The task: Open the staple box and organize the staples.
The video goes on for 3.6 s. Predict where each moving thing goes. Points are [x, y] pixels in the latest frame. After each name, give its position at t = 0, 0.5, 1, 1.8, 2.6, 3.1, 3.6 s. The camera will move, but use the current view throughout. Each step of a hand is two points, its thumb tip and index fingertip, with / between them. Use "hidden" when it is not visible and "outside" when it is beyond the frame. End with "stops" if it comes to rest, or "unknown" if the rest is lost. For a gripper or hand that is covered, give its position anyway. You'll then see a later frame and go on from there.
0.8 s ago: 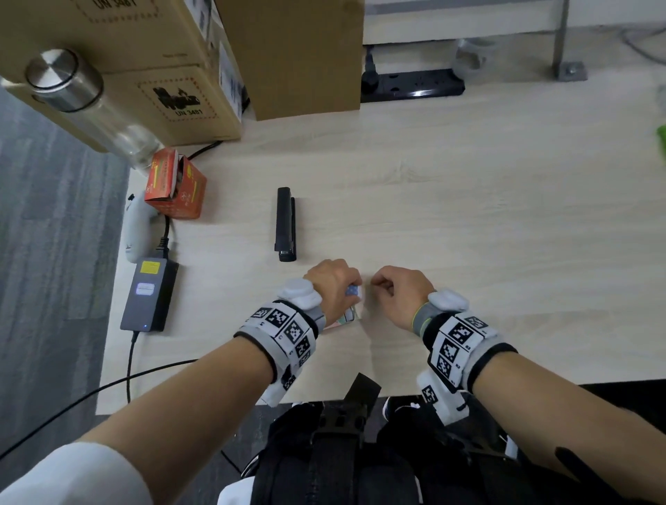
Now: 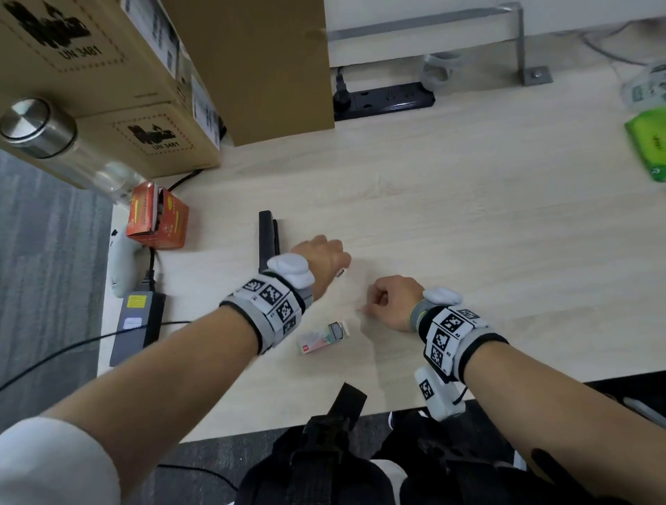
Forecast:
small blue patterned staple box: [340, 273] [337, 252] [330, 240] stops
white and pink staple box: [322, 337] [322, 337] [322, 337] [331, 323] [332, 315] [354, 291] [372, 271]
left hand: [327, 271]/[345, 267] [317, 247]/[342, 240] [320, 325]/[318, 295] [333, 332]/[336, 311] [346, 327]/[349, 302] [360, 282]/[389, 256] [353, 274]/[369, 251]
right hand: [360, 308]/[372, 307] [356, 311]/[373, 311] [359, 307]/[372, 307] [346, 310]/[345, 320] [339, 313]/[348, 322] [397, 319]/[403, 325] [409, 313]/[417, 320]

